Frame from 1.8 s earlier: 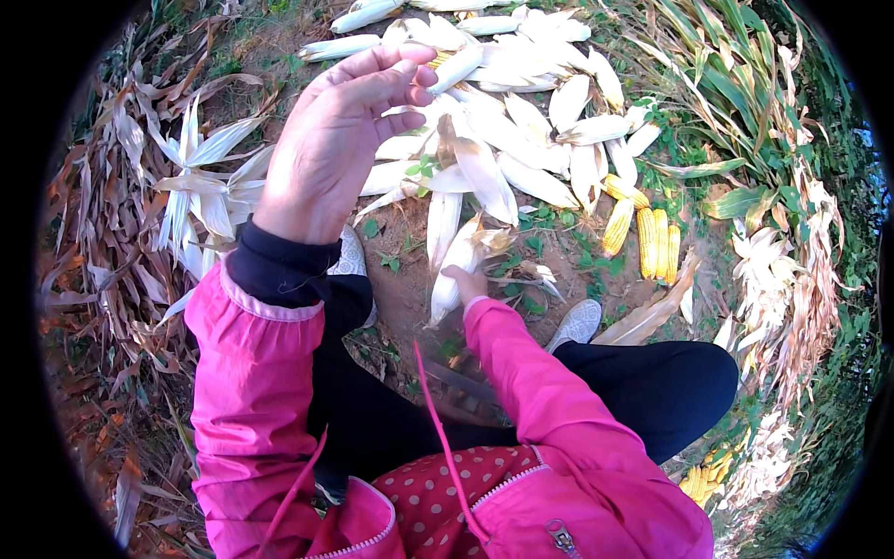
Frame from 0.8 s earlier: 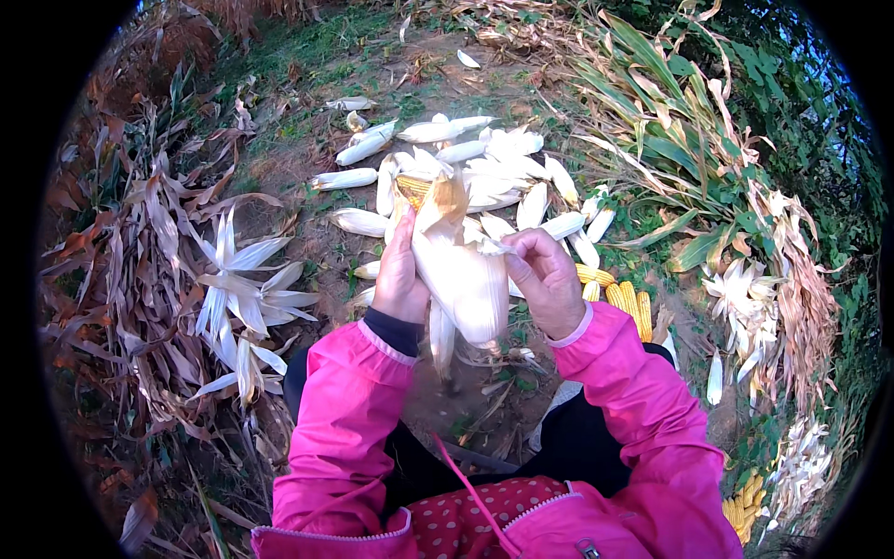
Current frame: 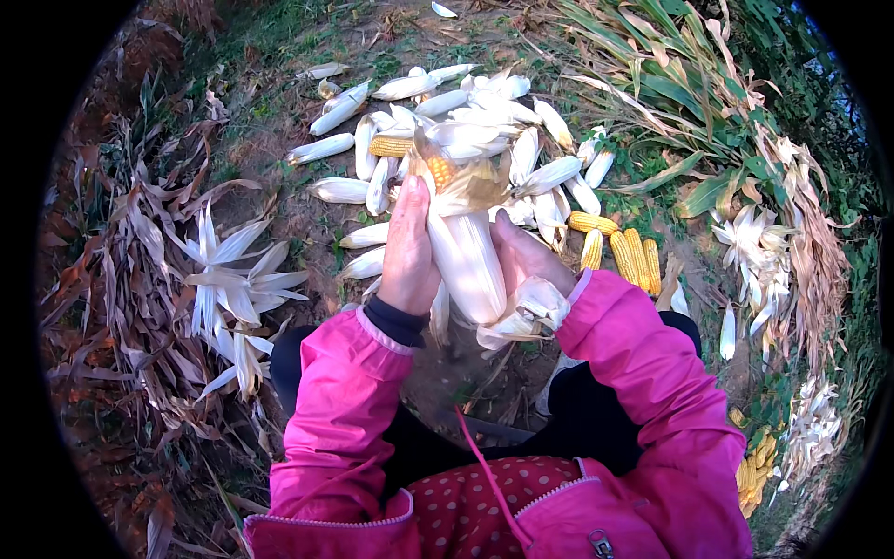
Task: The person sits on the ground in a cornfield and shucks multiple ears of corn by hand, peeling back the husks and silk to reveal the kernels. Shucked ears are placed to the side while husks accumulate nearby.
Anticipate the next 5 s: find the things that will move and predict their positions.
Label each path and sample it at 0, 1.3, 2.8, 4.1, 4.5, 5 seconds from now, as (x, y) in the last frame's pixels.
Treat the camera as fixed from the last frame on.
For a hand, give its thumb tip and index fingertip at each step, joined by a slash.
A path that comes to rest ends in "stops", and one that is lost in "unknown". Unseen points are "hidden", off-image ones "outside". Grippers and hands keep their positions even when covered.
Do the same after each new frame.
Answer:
large ear of corn: (461, 245) (517, 219) (599, 205) (539, 242) (608, 203) (535, 227)
left hand: (414, 179)/(437, 161) (482, 199)/(492, 200) (499, 220)/(515, 230) (440, 212)/(459, 196) (467, 232)/(489, 247) (518, 269)/(486, 209)
right hand: (488, 222)/(453, 223) (499, 288)/(519, 221) (631, 184)/(584, 175) (484, 293)/(486, 237) (631, 175)/(600, 162) (521, 224)/(500, 202)

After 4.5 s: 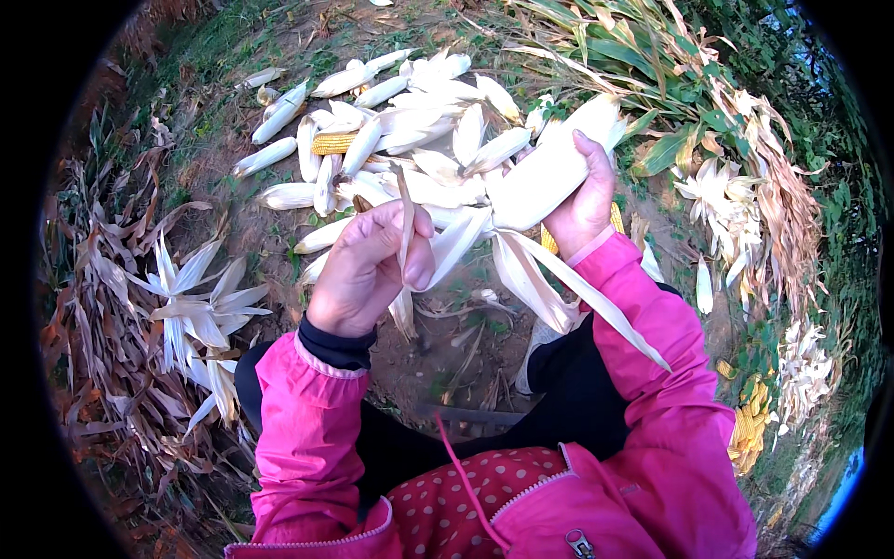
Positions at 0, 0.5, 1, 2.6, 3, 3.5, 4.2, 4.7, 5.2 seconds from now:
large ear of corn: (556, 168) (466, 201) (403, 220) (376, 212) (395, 202) (459, 195) (487, 180) (440, 223) (431, 226)
left hand: (401, 220)/(428, 232) (465, 251)/(426, 191) (390, 218)/(412, 192) (354, 198)/(389, 169) (342, 180)/(402, 160) (367, 195)/(399, 180) (307, 181)/(344, 150) (367, 178)/(394, 172) (357, 177)/(377, 173)
right hand: (580, 136)/(546, 126) (458, 202)/(439, 182) (550, 315)/(513, 207) (769, 523)/(729, 543) (543, 159)/(523, 147) (457, 232)/(437, 208) (482, 232)/(481, 179) (447, 283)/(449, 222) (447, 298)/(449, 231)

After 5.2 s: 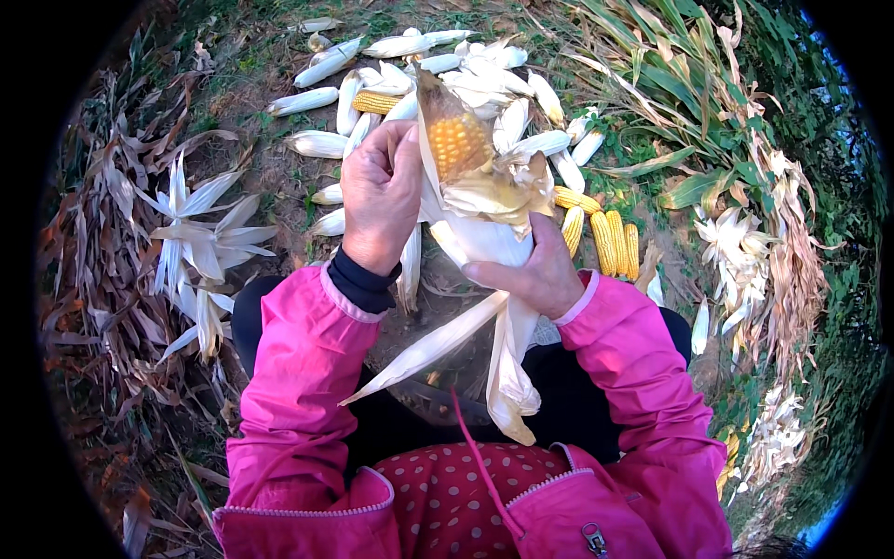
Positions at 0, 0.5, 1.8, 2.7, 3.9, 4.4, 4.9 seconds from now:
large ear of corn: (475, 196) (470, 195) (562, 159) (466, 208) (458, 200) (428, 194) (450, 202)
left hand: (417, 128)/(435, 131) (396, 136)/(413, 137) (450, 169)/(486, 171) (436, 156)/(483, 166) (440, 142)/(486, 153) (381, 130)/(432, 129) (401, 135)/(450, 132)
right hand: (473, 271)/(487, 207) (475, 266)/(495, 199) (593, 156)/(542, 152) (527, 169)/(536, 163) (526, 180)/(535, 157) (531, 177)/(531, 175) (492, 190)/(485, 172)

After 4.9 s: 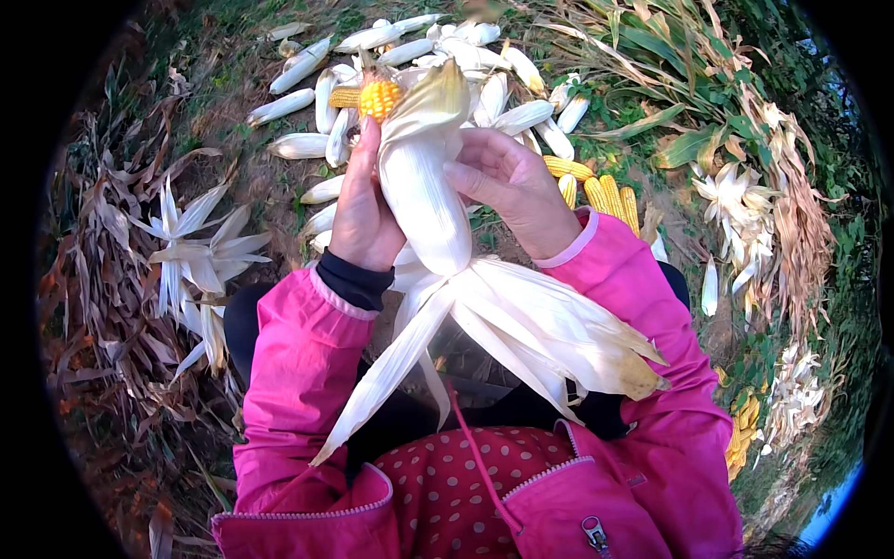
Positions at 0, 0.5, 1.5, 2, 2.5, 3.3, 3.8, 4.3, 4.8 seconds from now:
large ear of corn: (418, 182) (370, 166) (503, 152) (495, 121) (464, 141) (517, 106) (534, 97) (423, 172) (386, 164)
left hand: (358, 123)/(410, 112) (296, 114)/(340, 95) (359, 145)/(377, 141) (333, 129)/(313, 89) (390, 135)/(404, 132) (468, 198)/(457, 199) (461, 213)/(449, 177) (436, 153)/(431, 130) (329, 111)/(356, 110)
right hand: (457, 163)/(451, 146) (464, 204)/(450, 216) (511, 133)/(495, 120) (480, 148)/(497, 100) (459, 169)/(435, 140) (535, 99)/(505, 89) (541, 91)/(536, 79) (456, 147)/(434, 146) (515, 118)/(497, 127)

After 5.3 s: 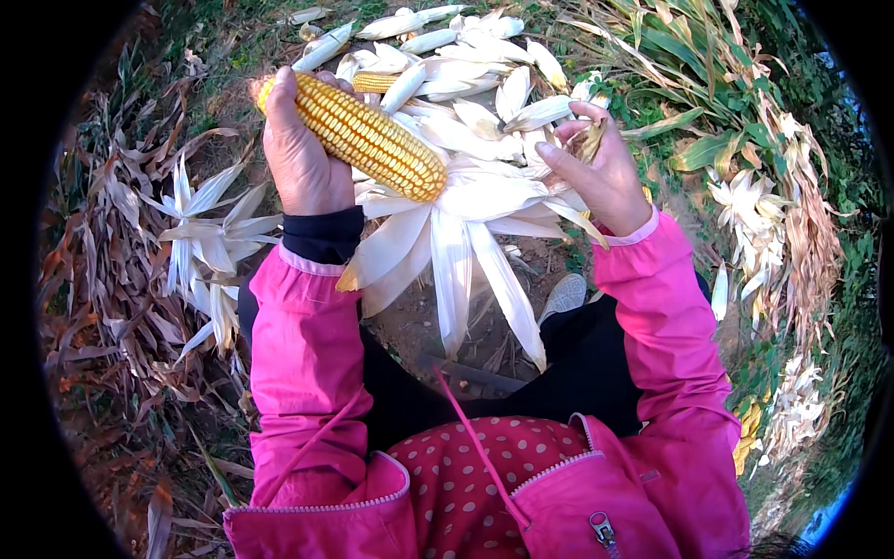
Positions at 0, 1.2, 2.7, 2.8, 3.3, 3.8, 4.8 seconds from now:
large ear of corn: (356, 136) (336, 185) (684, 238) stops
shucked yellow ear of corn: (586, 189) (586, 189) (586, 189) (586, 189) (586, 189) (584, 188) (440, 205)
bunch of white corn husks: (468, 231) (509, 194) hidden hidden hidden hidden hidden
left hand: (278, 79)/(307, 80) (391, 161)/(382, 139) (275, 131)/(301, 114) (271, 136)/(294, 117) (290, 133)/(311, 117) (370, 127)/(386, 123) (279, 129)/(290, 124)
right hand: (551, 141)/(579, 104) (524, 126)/(523, 132) (611, 191)/(605, 188) (560, 191)/(561, 188) (563, 187)/(572, 182) (572, 204)/(594, 201) (482, 218)/(451, 179)

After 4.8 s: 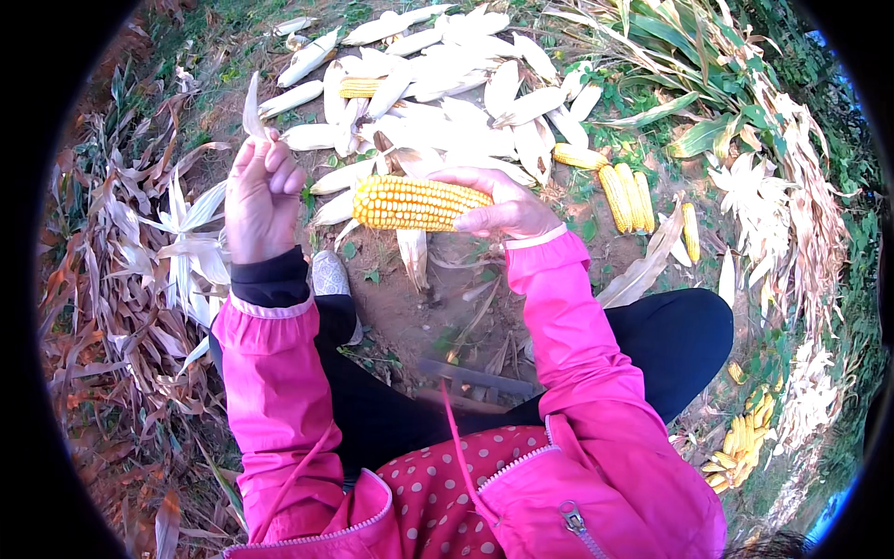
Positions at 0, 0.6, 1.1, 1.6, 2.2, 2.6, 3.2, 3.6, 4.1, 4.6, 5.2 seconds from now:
shucked yellow ear of corn: (422, 204) (644, 168) stops
ear of corn in white husk: (412, 256) (412, 256) (412, 256) (409, 215) (381, 232) (315, 159) (376, 152) (395, 146) (418, 134) (520, 99) (440, 143)
loose pale husk leaf: (416, 161) (416, 161) (439, 149) hidden hidden hidden hidden hidden hidden hidden hidden
left hand: (257, 138)/(268, 132) (116, 227)/(124, 191) (142, 190)/(153, 157) (141, 195)/(148, 165) (149, 182)/(160, 156) (278, 132)/(277, 104) (308, 102)/(349, 88) (317, 103)/(357, 81) (331, 112)/(360, 84) (441, 182)/(467, 213) (349, 108)/(393, 96)
right hand: (468, 216)/(435, 177) (528, 161)/(528, 157) (463, 163)/(461, 154) (384, 247)/(371, 239) (387, 244)/(387, 224) (307, 174)/(330, 135) (398, 239)/(395, 165) (419, 234)/(419, 164) (437, 216)/(425, 163) (531, 84)/(501, 89) (447, 161)/(437, 140)

